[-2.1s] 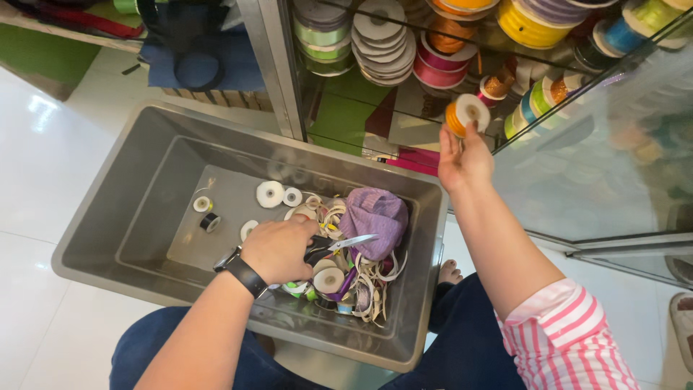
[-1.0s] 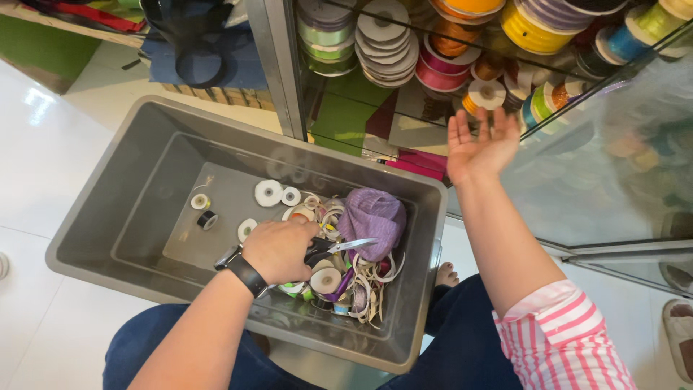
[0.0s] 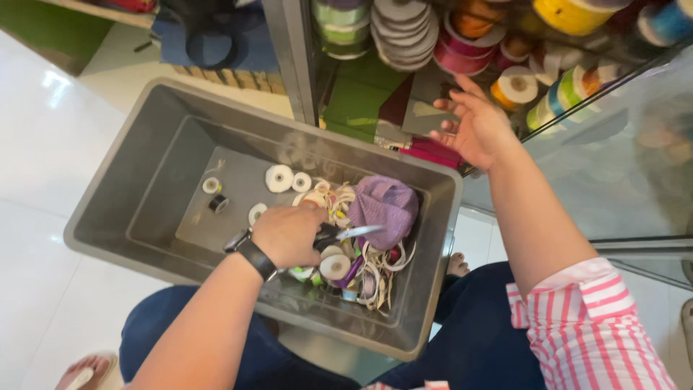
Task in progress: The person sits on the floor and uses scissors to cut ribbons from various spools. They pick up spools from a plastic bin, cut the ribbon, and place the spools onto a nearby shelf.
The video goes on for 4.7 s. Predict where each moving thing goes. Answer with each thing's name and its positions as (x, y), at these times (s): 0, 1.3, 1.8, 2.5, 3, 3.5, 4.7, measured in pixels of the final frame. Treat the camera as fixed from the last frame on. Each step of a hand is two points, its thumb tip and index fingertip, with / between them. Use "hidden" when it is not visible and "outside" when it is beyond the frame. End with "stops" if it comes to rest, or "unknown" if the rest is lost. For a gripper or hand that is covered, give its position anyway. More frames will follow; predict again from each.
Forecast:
black-handled scissors: (340, 235) (330, 162) (324, 143) (354, 175) (345, 172) (361, 186) (359, 195)
thin white spool of yellow-green ribbon: (335, 266) (335, 266) (324, 270) (397, 176) (425, 169) (422, 166) (403, 180)
left hand: (317, 255)/(318, 226) (295, 191)/(295, 167) (310, 183)/(285, 160) (362, 187)/(351, 168) (360, 204)/(325, 165) (378, 237)/(344, 197) (375, 235)/(340, 207)
right hand: (450, 96)/(456, 84) (335, 246)/(327, 221) (329, 253)/(334, 249) (370, 188)/(389, 163) (397, 177)/(421, 159) (407, 170)/(415, 158) (381, 187)/(393, 175)

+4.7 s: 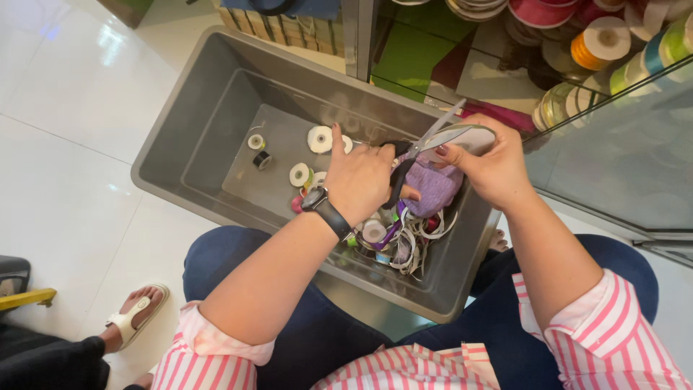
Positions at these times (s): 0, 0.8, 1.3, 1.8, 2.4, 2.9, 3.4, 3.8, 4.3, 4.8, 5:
black-handled scissors: (408, 155) (412, 158) (414, 143) (412, 153) (416, 159) (398, 119) (421, 152) (425, 154) (422, 154) (419, 155) (417, 157)
thin white spool of yellow-green ribbon: (457, 141) (448, 154) (465, 141) (457, 146) (454, 155) (465, 133) (475, 137) (478, 138) (471, 144) (462, 151) (454, 158)
left hand: (422, 196)/(387, 167) (408, 195)/(384, 152) (394, 177)/(381, 161) (407, 183)/(386, 158) (372, 171)/(379, 170) (425, 170)/(384, 154) (433, 205)/(398, 168) (434, 201)/(398, 181) (421, 200)/(390, 173) (410, 199)/(384, 170) (406, 206)/(380, 174)
right hand: (433, 147)/(446, 136) (426, 165)/(440, 154) (434, 143)/(448, 130) (430, 154)/(441, 144) (425, 166)/(434, 158) (448, 140)/(465, 122) (453, 139)/(457, 129) (461, 142)/(464, 134) (441, 153)/(453, 145) (429, 165)/(440, 151) (428, 170)/(441, 161)

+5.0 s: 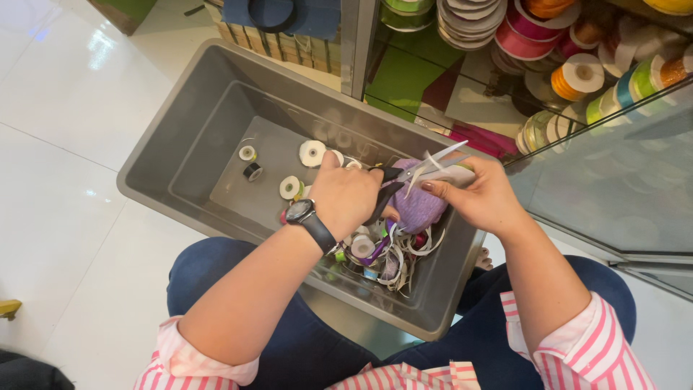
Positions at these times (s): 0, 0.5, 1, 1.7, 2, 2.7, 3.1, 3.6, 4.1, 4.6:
black-handled scissors: (408, 174) (385, 141) (412, 151) (421, 171) (417, 170) (415, 172) (412, 173) (405, 175) (399, 180) (378, 130)
thin white spool of yellow-green ribbon: (445, 177) (439, 171) (472, 153) (472, 154) (462, 161) (468, 163) (461, 167) (453, 172) (444, 176) (442, 173)
left hand: (397, 221)/(372, 190) (416, 186)/(411, 163) (430, 205)/(398, 171) (429, 220)/(393, 196) (427, 223)/(391, 186) (411, 218)/(380, 187) (394, 194)/(378, 180) (375, 185)/(371, 181) (363, 188)/(364, 193) (422, 174)/(412, 163)
right hand: (419, 187)/(431, 179) (419, 183)/(431, 166) (451, 154)/(455, 139) (447, 153)/(457, 137) (436, 167)/(448, 151) (424, 172)/(441, 158) (426, 178)/(440, 165) (424, 183)/(437, 172) (422, 187)/(426, 175) (428, 162)/(426, 155)

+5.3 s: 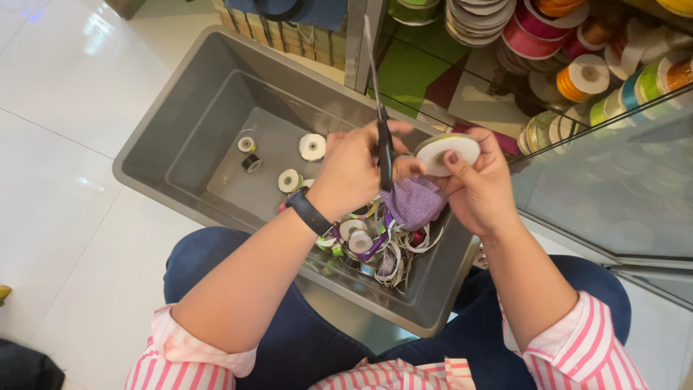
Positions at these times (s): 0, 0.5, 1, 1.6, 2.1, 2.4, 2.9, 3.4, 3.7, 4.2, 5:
black-handled scissors: (382, 117) (412, 163) (413, 164) (412, 165) (406, 143) (388, 123) (371, 111) (368, 107) (361, 106) stops
thin white spool of yellow-green ribbon: (448, 155) (467, 153) (467, 156) (456, 163) (446, 163) (444, 160) (426, 160) (421, 163) (503, 103) (591, 64) (597, 65)
left hand: (427, 170)/(403, 147) (418, 212)/(384, 176) (411, 213)/(380, 183) (409, 212)/(379, 177) (388, 177)/(384, 172) (413, 165)/(412, 155) (401, 151)/(402, 143) (403, 148)/(402, 138) (406, 144)/(403, 127) (406, 144)/(403, 136) (403, 152)/(403, 145)
right hand: (448, 154)/(462, 138) (460, 153)/(477, 130) (455, 155)/(470, 141) (439, 161)/(457, 150) (435, 162)/(452, 150) (442, 165)/(451, 146) (424, 163)/(433, 144) (420, 162)/(431, 149) (504, 115)/(503, 117) (595, 68)/(567, 64) (596, 71)/(572, 63)

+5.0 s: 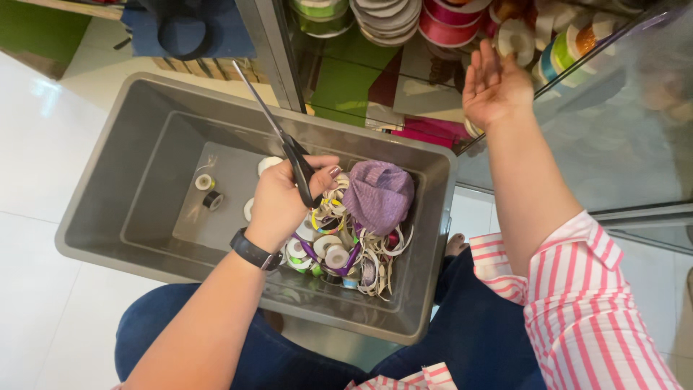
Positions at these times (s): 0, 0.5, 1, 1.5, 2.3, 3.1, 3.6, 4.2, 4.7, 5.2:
black-handled scissors: (284, 139) (305, 142) (327, 193) (318, 197) (324, 195) (249, 158) (260, 180) (260, 164) (259, 172) (255, 174)
thin white spool of yellow-green ribbon: (514, 43) (446, 42) outside hidden hidden hidden hidden hidden hidden hidden
left hand: (335, 171)/(336, 163) (321, 177)/(311, 175) (302, 206)/(300, 206) (317, 234)/(295, 214) (302, 220)/(299, 211) (225, 195)/(229, 176) (233, 219)/(234, 210) (245, 199)/(244, 187) (237, 208)/(248, 194) (233, 209)/(246, 200)
right hand: (514, 50)/(491, 45) (456, 65)/(442, 79) outside unknown

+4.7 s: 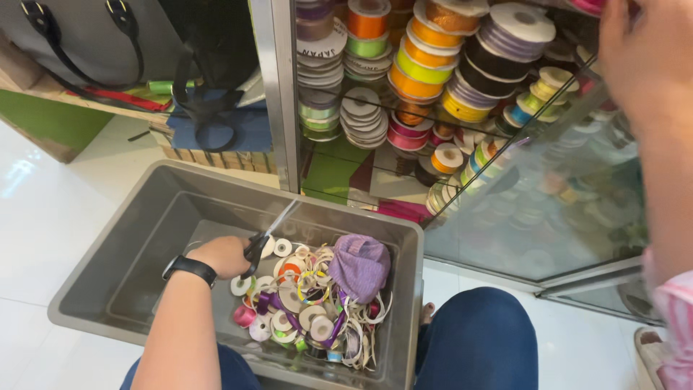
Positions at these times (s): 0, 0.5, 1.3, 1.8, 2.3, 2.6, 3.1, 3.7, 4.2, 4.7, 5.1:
black-handled scissors: (264, 236) (263, 235) (270, 235) (268, 239) (275, 235) (271, 231) (269, 233) (265, 226) (269, 232) (291, 184) (309, 202)
thin white spool of yellow-green ribbon: hidden hidden outside outside (479, 72) (369, 139) (349, 107) hidden hidden hidden (352, 97)
white spool of gold ribbon: (313, 317) (313, 317) (313, 317) (313, 317) (313, 317) (313, 317) (313, 317) (313, 317) (317, 320) (350, 219) (365, 220)
left hand: (244, 266)/(251, 255) (243, 264)/(252, 259) (247, 264)/(257, 257) (245, 268)/(255, 263) (252, 264)/(252, 263) (252, 263)/(253, 257) (246, 266)/(248, 254) (242, 260)/(232, 257) (253, 259)/(239, 257) (318, 213)/(296, 207) (341, 232)/(326, 215)
right hand: outside/(622, 17) outside outside outside (510, 93)/(498, 83) (387, 150)/(379, 151) (366, 106)/(359, 98) (329, 233)/(312, 228) (316, 327)/(317, 325) (368, 220)/(371, 214) (366, 220)/(364, 205)

